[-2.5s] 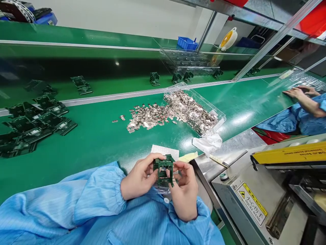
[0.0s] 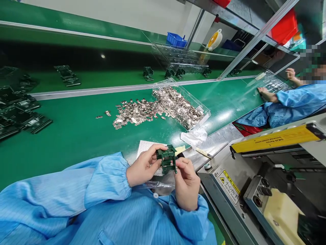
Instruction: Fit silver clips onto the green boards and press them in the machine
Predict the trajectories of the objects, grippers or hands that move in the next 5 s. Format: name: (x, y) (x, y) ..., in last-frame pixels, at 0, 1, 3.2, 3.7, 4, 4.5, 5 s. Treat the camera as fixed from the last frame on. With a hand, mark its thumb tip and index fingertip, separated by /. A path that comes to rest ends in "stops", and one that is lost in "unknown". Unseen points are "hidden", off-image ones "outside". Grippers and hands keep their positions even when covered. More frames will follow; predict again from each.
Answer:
green plastic board: (167, 159) (185, 193) hidden hidden hidden hidden hidden
green plastic board: (67, 76) (67, 76) (67, 76) (73, 59) (76, 49) (90, 148) (145, 154)
green plastic board: (312, 230) (312, 230) (128, 69) (134, 74) stops
left hand: (162, 160)/(167, 150) (162, 175)/(169, 164) (134, 75)/(127, 66) (96, 71)/(78, 56) (104, 73)/(90, 62) (105, 159)/(85, 129) (152, 167)/(146, 146)
right hand: (174, 165)/(172, 162) (175, 184)/(184, 164) (181, 147)/(179, 145) (156, 119)/(155, 120) (161, 125)/(160, 125) (165, 136)/(168, 134) (167, 167)/(165, 168)

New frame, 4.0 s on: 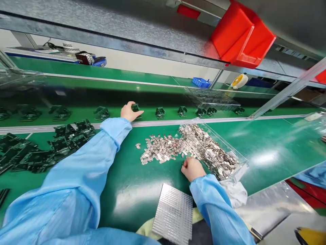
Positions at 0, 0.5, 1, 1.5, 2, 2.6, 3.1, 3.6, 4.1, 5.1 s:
green plastic board: (135, 108) (121, 186) (170, 211) (178, 237) (178, 240) outside (190, 209) (190, 207) (191, 222) (195, 230)
left hand: (143, 114)/(135, 106) (127, 200)/(119, 163) (177, 236)/(170, 198) outside/(183, 222) (176, 242)/(182, 225) outside/(187, 242) (192, 213)/(195, 199) (192, 211)/(194, 198) (191, 224)/(194, 207) (192, 239)/(197, 220)
right hand: (185, 167)/(184, 168) (194, 192)/(196, 188) (196, 243)/(193, 242) (184, 242)/outside (183, 243)/(185, 244) outside (189, 235)/outside (187, 239)/(182, 243) outside (196, 233)/(193, 237)

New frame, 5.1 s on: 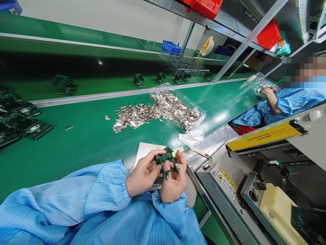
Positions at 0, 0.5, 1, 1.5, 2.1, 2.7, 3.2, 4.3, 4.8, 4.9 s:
green plastic board: (309, 223) (309, 223) (309, 223) outside (210, 186) (207, 184) (132, 74) (134, 81) stops
green plastic board: (167, 162) (167, 162) (180, 187) outside (314, 230) hidden hidden hidden hidden hidden
green plastic board: (64, 84) (64, 84) (64, 84) (64, 84) (64, 84) (64, 84) (64, 84) (106, 139) (100, 158) (106, 158)
small silver clip: hidden hidden hidden hidden hidden hidden hidden (167, 151) (153, 169) (153, 171)
left hand: (163, 166)/(166, 154) (163, 166)/(167, 155) (181, 193)/(189, 172) outside (210, 196)/(214, 177) (206, 194)/(215, 179) (139, 81)/(132, 73) (109, 138)/(108, 125) (103, 169)/(106, 139) (113, 167)/(115, 143)
right hand: (167, 162)/(165, 166) (168, 164)/(175, 159) (190, 216)/(197, 177) outside outside unknown

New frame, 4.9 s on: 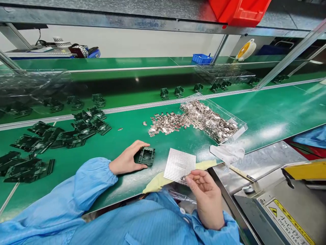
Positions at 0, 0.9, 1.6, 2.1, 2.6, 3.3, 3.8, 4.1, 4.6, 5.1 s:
green plastic board: (146, 157) (183, 179) (183, 181) (182, 180) (180, 184) (196, 165) (196, 162) (193, 162) (198, 173) (200, 173)
left hand: (148, 166)/(151, 146) (181, 185)/(183, 169) (183, 186)/(183, 170) (181, 179)/(182, 169) (180, 183)/(181, 174) (194, 169)/(194, 158) (194, 166)/(195, 156) (195, 168)/(194, 155) (196, 176)/(197, 164) (194, 176)/(199, 165)
right hand: (187, 177)/(191, 172) (187, 179)/(196, 182) (189, 181)/(199, 188) (186, 181)/(192, 180) (183, 183)/(191, 185) (197, 181)/(190, 186) (192, 180)/(189, 189) (193, 187)/(191, 192) (206, 181)/(204, 180) (202, 177)/(199, 175)

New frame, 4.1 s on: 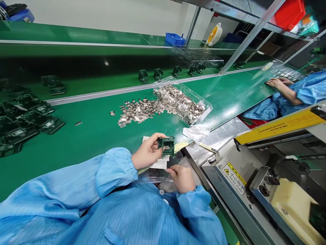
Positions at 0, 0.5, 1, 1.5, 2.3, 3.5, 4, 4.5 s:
green plastic board: hidden outside outside outside outside (213, 177) (161, 84) (132, 77)
green plastic board: (166, 146) (170, 154) (172, 155) (173, 158) outside hidden hidden hidden
left hand: (168, 150)/(167, 139) (168, 158)/(170, 146) (167, 158)/(171, 147) (166, 161)/(171, 151) outside (215, 185)/(224, 171) (161, 90)/(160, 76) (138, 78)/(126, 68)
right hand: (169, 168)/(167, 172) (177, 160)/(176, 160) (174, 157)/(171, 156) (172, 157)/(172, 160) outside unknown

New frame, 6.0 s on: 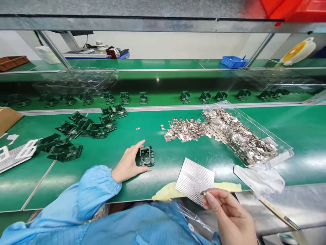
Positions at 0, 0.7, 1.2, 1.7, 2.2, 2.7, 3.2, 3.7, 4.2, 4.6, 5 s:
green plastic board: (146, 157) (195, 193) (195, 197) (196, 201) (198, 189) (207, 178) (207, 180) (213, 191) (215, 194) (216, 200) outside
left hand: (149, 168)/(144, 141) (199, 210)/(198, 182) (195, 199)/(199, 187) (200, 203)/(201, 192) (210, 202)/(205, 184) (214, 187)/(211, 173) (211, 184)/(211, 172) (211, 190)/(215, 179) (214, 197)/(215, 183) (215, 204)/(218, 191) outside
right hand: (207, 197)/(206, 194) (201, 197)/(199, 200) (201, 199)/(202, 201) (206, 207)/(211, 214) (227, 219)/(219, 214) (211, 200)/(201, 201) (212, 213)/(209, 214) (224, 201)/(221, 199) (215, 194)/(211, 194) (224, 206)/(238, 199) unknown

